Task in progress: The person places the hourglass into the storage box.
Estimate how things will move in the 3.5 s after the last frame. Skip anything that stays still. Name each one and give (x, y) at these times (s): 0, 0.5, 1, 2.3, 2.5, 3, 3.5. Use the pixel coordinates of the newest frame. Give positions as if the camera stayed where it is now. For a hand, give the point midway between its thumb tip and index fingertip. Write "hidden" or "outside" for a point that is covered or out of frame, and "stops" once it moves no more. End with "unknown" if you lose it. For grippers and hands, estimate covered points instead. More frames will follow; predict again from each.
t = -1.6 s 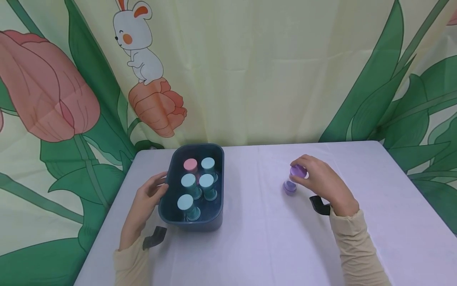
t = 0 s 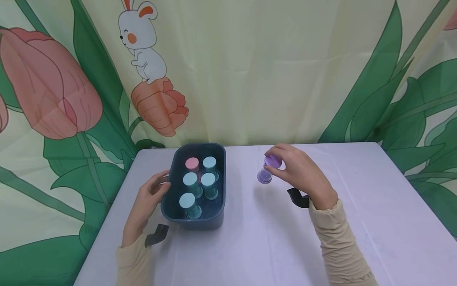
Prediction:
purple hourglass: (268, 169) (257, 168) (248, 165) (221, 173) (217, 176) (208, 184) (212, 195)
right hand: (270, 164) (258, 163) (249, 162) (216, 168) (210, 171) (201, 179) (205, 191)

